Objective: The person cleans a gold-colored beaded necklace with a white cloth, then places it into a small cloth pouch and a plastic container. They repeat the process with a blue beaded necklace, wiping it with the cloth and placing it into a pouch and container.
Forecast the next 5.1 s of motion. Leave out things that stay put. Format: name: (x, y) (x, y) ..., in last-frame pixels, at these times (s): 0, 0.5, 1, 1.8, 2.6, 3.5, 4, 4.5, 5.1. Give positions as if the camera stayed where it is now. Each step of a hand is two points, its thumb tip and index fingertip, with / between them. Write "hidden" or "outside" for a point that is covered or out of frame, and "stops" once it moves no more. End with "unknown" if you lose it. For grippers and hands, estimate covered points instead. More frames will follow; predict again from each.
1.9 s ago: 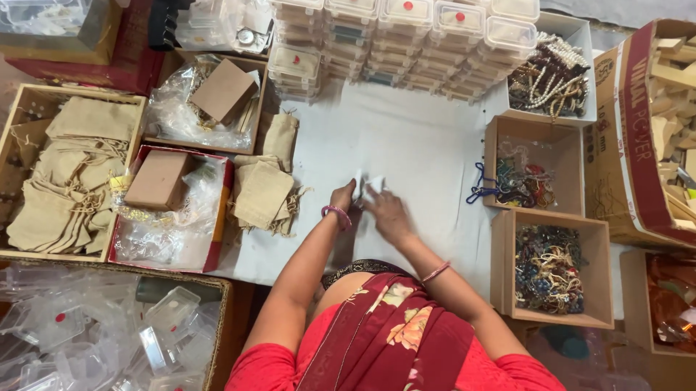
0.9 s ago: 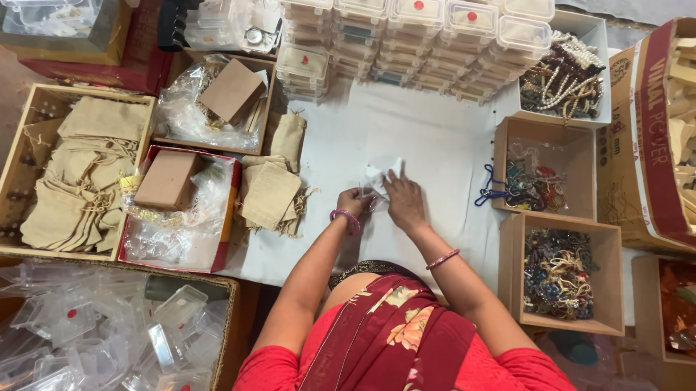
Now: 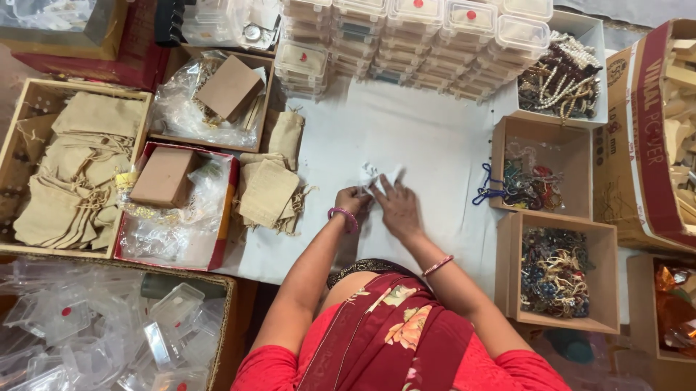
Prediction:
white cloth: (377, 177) (378, 184) (412, 187) (448, 192) stops
gold beaded necklace: (364, 192) (375, 191) (385, 191) (395, 175) (392, 187) (356, 203) (377, 195) (392, 193) hidden
beige drawstring pouch: (268, 192) (268, 192) (268, 192) (268, 192) (275, 186) (331, 189) (349, 184) (366, 183) (387, 185)
left hand: (371, 195)/(370, 192) (367, 188)/(370, 191) (369, 189)/(373, 188) (327, 189)/(324, 180) (285, 205)/(283, 202) (351, 204)/(350, 203) (372, 199)/(373, 194) (379, 195)/(384, 187) (370, 185)/(373, 178)
right hand: (389, 203)/(373, 186) (380, 218)/(371, 200) (418, 207)/(411, 201) (401, 187)/(394, 176) (404, 194)/(403, 188) (364, 206)/(366, 197) (376, 199)/(381, 193) (388, 193)/(401, 181) (400, 184)/(404, 180)

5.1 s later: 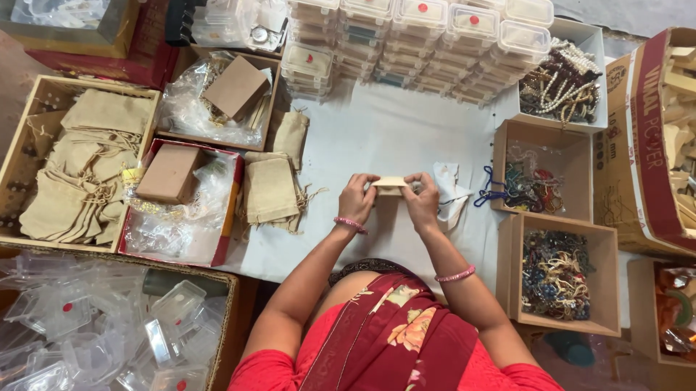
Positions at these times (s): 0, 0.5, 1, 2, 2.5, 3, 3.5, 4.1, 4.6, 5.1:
white cloth: (450, 192) (445, 180) (363, 183) (451, 192) stops
beige drawstring pouch: (389, 186) (380, 185) (380, 185) (382, 189) (385, 183) (383, 188) (388, 198) (386, 209) (384, 219) (393, 204)
left hand: (373, 185)/(376, 178) (361, 211)/(356, 198) (362, 220)/(353, 202) (358, 210)/(359, 208) (366, 207)/(370, 203) (372, 211)/(375, 204) (374, 194)/(383, 182) (374, 203)/(381, 190) (377, 205)/(375, 199) (259, 223)/(253, 214)
right hand: (403, 185)/(406, 182) (433, 217)/(434, 184) (375, 215)/(360, 204) (407, 210)/(398, 208) (388, 210)/(388, 206) (391, 207)/(389, 202) (393, 201)/(394, 193) (387, 213)/(388, 203) (382, 213)/(383, 209) (406, 188)/(404, 185)

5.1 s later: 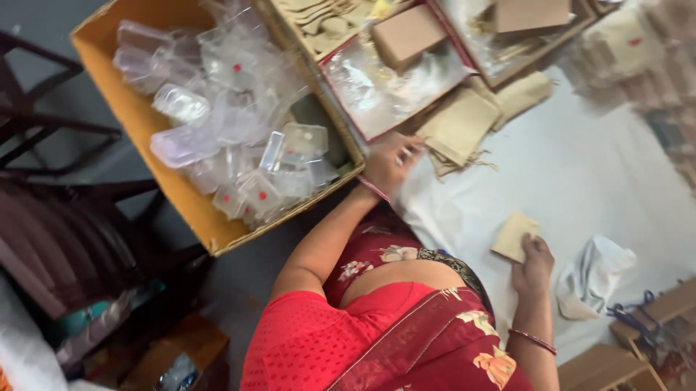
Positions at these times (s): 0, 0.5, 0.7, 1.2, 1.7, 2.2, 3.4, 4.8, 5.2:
beige drawstring pouch: (515, 237) (518, 241) (518, 242) (516, 243) (514, 245) (487, 248) (492, 238) (515, 243) (517, 237)
clear plastic container with red dot: (261, 195) (261, 195) (261, 195) (236, 192) (293, 148) (482, 228) (503, 230) (521, 244) (523, 238)
clear plastic container: (304, 140) (304, 140) (301, 141) (328, 158) stops
left hand: (417, 151)/(419, 141) (329, 181)/(308, 153) (309, 164)/(286, 142) (266, 168)/(232, 169) (290, 138)/(265, 125) (492, 200)/(491, 195) (489, 218)/(503, 211) (484, 254)/(510, 235) (491, 237)/(506, 232)
right hand: (528, 235)/(527, 231) (531, 239)/(527, 236) (530, 240)/(528, 237) (529, 241)/(525, 238) (526, 244)/(521, 239) (494, 250)/(498, 244) (506, 236)/(501, 232) (492, 262)/(516, 256) (499, 258)/(515, 252)

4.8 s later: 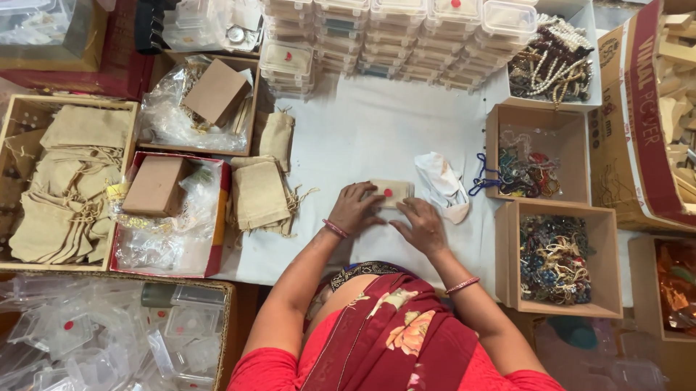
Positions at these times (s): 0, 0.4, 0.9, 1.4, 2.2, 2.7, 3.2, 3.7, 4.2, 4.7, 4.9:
white cloth: (442, 186) (442, 186) (442, 186) (442, 176) (443, 161) (454, 189) (454, 189) (454, 189) (444, 188) stops
beige drawstring pouch: (390, 194) (390, 187) (380, 154) (308, 42) hidden hidden hidden hidden hidden hidden hidden
clear plastic container with red dot: (389, 194) (389, 187) (380, 154) (306, 40) (284, 54) stops
blue beaded necklace: (484, 177) (484, 177) (484, 177) (484, 177) (484, 177) (484, 177) (490, 175) (419, 191) (368, 191) (370, 188) (360, 194)
left hand: (383, 222)/(382, 193) (378, 203)/(381, 191) (352, 227)/(349, 205) (353, 222)/(352, 210) (350, 214)/(350, 203) (352, 205)/(349, 197) (341, 207)/(336, 199) (346, 233)/(346, 217) (344, 222)/(344, 212) (362, 191)/(359, 187) (381, 163)/(374, 160)
right hand: (393, 222)/(400, 202) (395, 213)/(398, 200) (380, 171)/(390, 144) (310, 64)/(322, 33) (426, 176)/(430, 168) (527, 164)/(535, 159) (490, 180)/(492, 171) (443, 186)/(448, 171) (416, 213)/(424, 191) stops

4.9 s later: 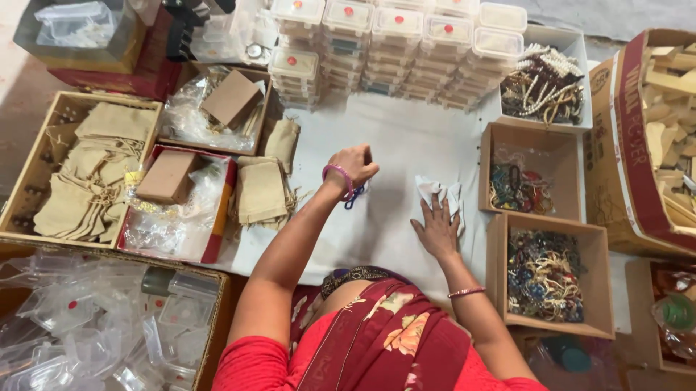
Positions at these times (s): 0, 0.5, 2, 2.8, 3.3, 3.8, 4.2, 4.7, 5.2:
white cloth: (438, 198) (444, 200) (424, 173) (414, 188) (398, 208) (432, 211) (424, 219) (431, 201) (435, 203)
blue beaded necklace: (353, 192) (409, 177) (371, 190) (361, 191) (363, 188) (367, 196) (366, 208) (370, 201) (372, 200)
left hand: (373, 163)/(367, 160) (388, 156)/(393, 150) (330, 194)/(326, 195) (328, 195)/(325, 194) (328, 194)/(324, 189) (329, 192)/(325, 190) (330, 199)/(327, 196) stops
right hand: (411, 222)/(424, 199) (444, 219)/(438, 207) (418, 193)/(412, 177) (401, 189)/(396, 181) (365, 199)/(359, 185) (412, 203)/(406, 194) (413, 212)/(406, 212) (419, 204)/(417, 193) (418, 199)/(414, 193)

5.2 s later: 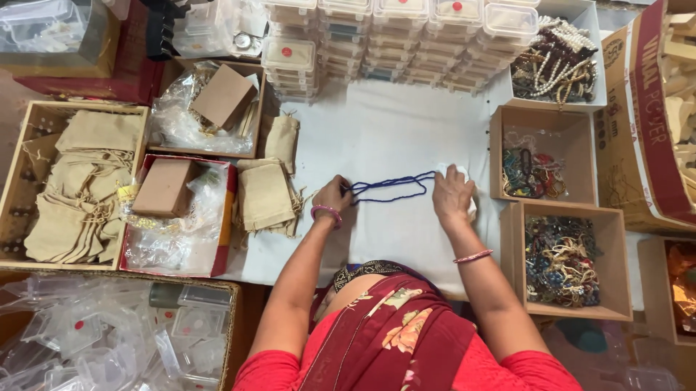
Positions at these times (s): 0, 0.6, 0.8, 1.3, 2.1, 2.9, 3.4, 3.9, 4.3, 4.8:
white cloth: (457, 188) (432, 166) (415, 163) (431, 166) (440, 162) (443, 159) (427, 163) (463, 178) stops
blue beaded necklace: (389, 188) (386, 187) (377, 186) (384, 184) (389, 183) (388, 183) (383, 182) (414, 181) (480, 134) (398, 170)
left hand: (349, 192)/(344, 185) (349, 192)/(345, 186) (349, 188)/(344, 183) (346, 189)/(339, 177) (347, 187)/(341, 169) (343, 187)/(339, 169) (347, 184)/(342, 168) (397, 165)/(397, 166) (473, 123)/(471, 117) (353, 193)/(360, 186)
right hand: (439, 185)/(434, 178) (436, 188)/(422, 171) (412, 177)/(405, 167) (435, 189)/(421, 170) (439, 188)/(430, 167) (438, 182)/(435, 165) (436, 188)/(429, 174) (465, 200)/(463, 184) stops

